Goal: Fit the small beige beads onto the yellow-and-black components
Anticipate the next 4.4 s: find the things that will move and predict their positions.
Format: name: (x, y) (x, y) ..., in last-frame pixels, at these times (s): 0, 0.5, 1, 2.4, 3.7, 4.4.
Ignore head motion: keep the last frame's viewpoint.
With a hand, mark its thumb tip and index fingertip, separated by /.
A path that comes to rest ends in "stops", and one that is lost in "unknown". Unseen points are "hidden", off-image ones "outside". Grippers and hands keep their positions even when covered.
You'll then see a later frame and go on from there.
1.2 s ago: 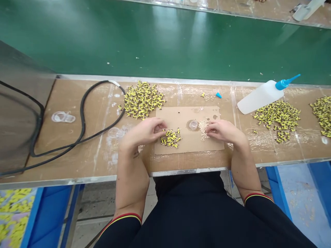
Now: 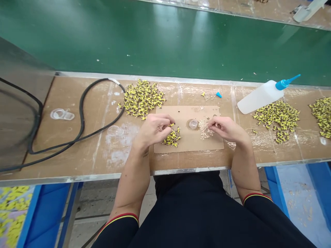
yellow-and-black component: (172, 125) (173, 121) (172, 119) hidden (184, 124) (184, 124)
left hand: (169, 128)/(166, 135) (176, 126)/(158, 135) (175, 121)/(163, 129) (198, 130)/(197, 131) (175, 117)/(179, 114) (179, 125)/(181, 127)
right hand: (211, 128)/(210, 131) (213, 126)/(209, 131) (213, 127)/(207, 127) (197, 129)/(196, 131) (199, 122)/(199, 125) (198, 122)/(198, 124)

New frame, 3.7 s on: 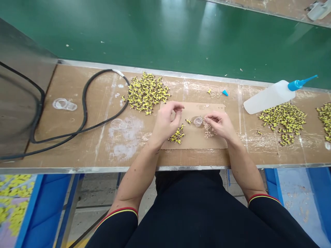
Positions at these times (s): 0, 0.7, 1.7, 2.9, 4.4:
yellow-and-black component: (188, 121) (188, 121) (186, 118) (201, 124) (204, 124)
left hand: (179, 112)/(183, 110) (182, 121)/(184, 123) (181, 121)/(183, 123) (199, 126)/(201, 124) (200, 128)/(205, 129)
right hand: (204, 119)/(203, 122) (202, 119)/(203, 121) (203, 119)/(202, 120) (211, 125)/(210, 128) (203, 125)/(203, 129)

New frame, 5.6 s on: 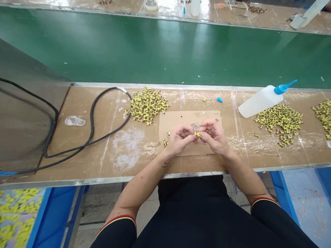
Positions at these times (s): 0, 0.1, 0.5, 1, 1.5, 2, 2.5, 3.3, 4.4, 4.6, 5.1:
yellow-and-black component: (198, 134) (197, 134) (179, 113) hidden hidden hidden hidden hidden hidden hidden hidden
left hand: (200, 135)/(193, 136) (200, 136)/(193, 136) (177, 115)/(175, 115) (154, 115)/(156, 116) (172, 133)/(176, 134) (179, 124)/(180, 127) (201, 138)/(199, 140) (200, 137)/(200, 139) (172, 124)/(168, 121) (175, 122)/(170, 120) (175, 117)/(174, 118)
right hand: (201, 133)/(200, 127) (200, 134)/(200, 129) (203, 127)/(204, 122) (213, 123)/(211, 123) (208, 132)/(207, 135) (210, 129)/(207, 131) (202, 137)/(203, 138) (200, 137)/(198, 137) (206, 126)/(204, 129) stops

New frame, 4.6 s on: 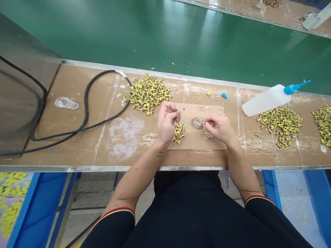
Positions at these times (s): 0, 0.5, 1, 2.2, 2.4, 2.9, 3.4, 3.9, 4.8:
yellow-and-black component: hidden hidden hidden (188, 115) (191, 116) (201, 126) (202, 127) stops
left hand: (178, 114)/(173, 111) (180, 108)/(178, 110) (183, 108)/(179, 110) (193, 118)/(192, 113) (196, 121)/(194, 115) (203, 128)/(201, 124) (205, 129)/(203, 126) (204, 129)/(204, 127) (200, 133)/(201, 126)
right hand: (206, 122)/(204, 124) (205, 122)/(204, 124) (206, 123)/(204, 125) (210, 122)/(209, 125) (211, 123)/(209, 125) (210, 126)/(210, 129) (205, 128)/(205, 131) (204, 129)/(204, 131) (200, 132)/(205, 134)

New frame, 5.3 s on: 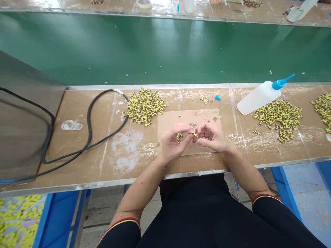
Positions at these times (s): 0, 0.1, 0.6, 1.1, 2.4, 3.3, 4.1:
left hand: (193, 137)/(191, 129) (192, 137)/(192, 131) (192, 136)/(196, 136) (190, 137)/(196, 136) (171, 134)/(173, 127) (178, 127)/(185, 126) (170, 118)/(172, 121)
right hand: (195, 143)/(198, 136) (194, 143)/(197, 138) (194, 139)/(197, 140) (194, 139)/(196, 143) (208, 133)/(206, 130) (211, 129)/(210, 133) (204, 129)/(201, 131)

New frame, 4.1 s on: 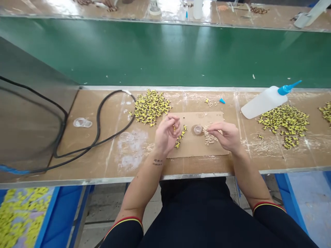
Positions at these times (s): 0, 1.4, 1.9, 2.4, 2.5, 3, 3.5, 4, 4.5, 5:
yellow-and-black component: (174, 127) hidden hidden hidden hidden hidden (182, 120) (186, 120) (190, 127) (193, 128)
left hand: (176, 120)/(178, 122) (204, 137)/(202, 138) (202, 135)/(202, 138) (203, 135)/(201, 138) (199, 131)/(198, 133) (177, 131)/(170, 123) (185, 122)/(177, 120) (188, 123)/(184, 120) (196, 130)/(186, 128) (197, 130)/(194, 126)
right hand: (209, 132)/(206, 134) (203, 136)/(199, 137) (203, 135)/(201, 137) (204, 135)/(201, 136) (206, 132)/(204, 134) (205, 128)/(204, 131) (205, 128)/(204, 130) (207, 127)/(205, 129) (209, 128)/(209, 130) (209, 129)/(208, 131)

